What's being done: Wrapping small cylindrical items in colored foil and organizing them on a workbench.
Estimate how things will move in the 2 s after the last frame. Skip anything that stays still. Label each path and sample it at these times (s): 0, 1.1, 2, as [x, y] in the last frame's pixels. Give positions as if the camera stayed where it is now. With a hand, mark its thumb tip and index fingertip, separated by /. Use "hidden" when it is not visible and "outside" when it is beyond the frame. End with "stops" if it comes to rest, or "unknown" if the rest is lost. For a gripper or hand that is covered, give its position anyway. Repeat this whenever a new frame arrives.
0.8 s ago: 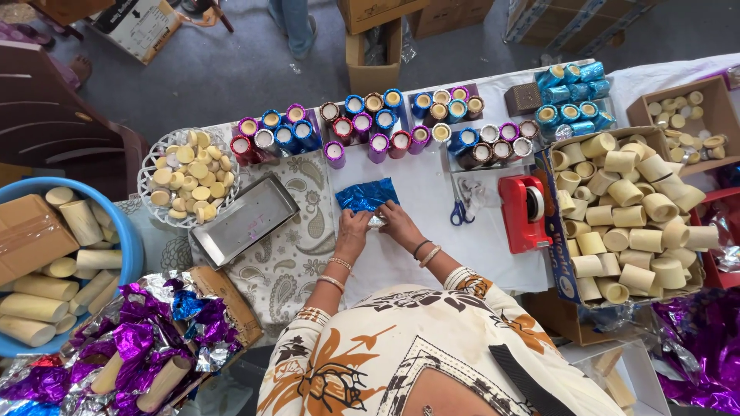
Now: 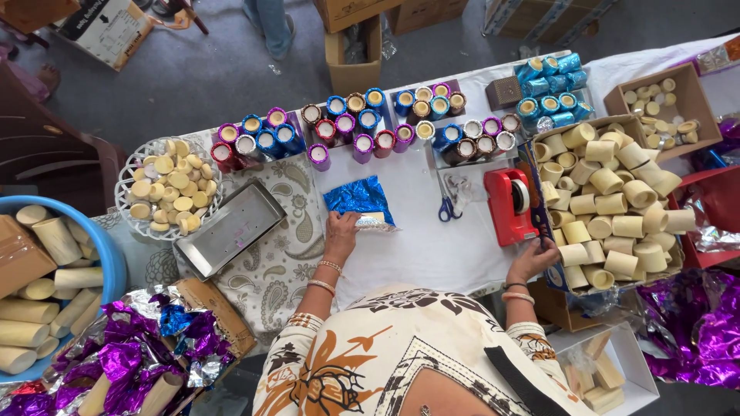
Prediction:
right hand: [536, 236]/[546, 237] [521, 240]/[522, 240] [526, 238]/[523, 238]

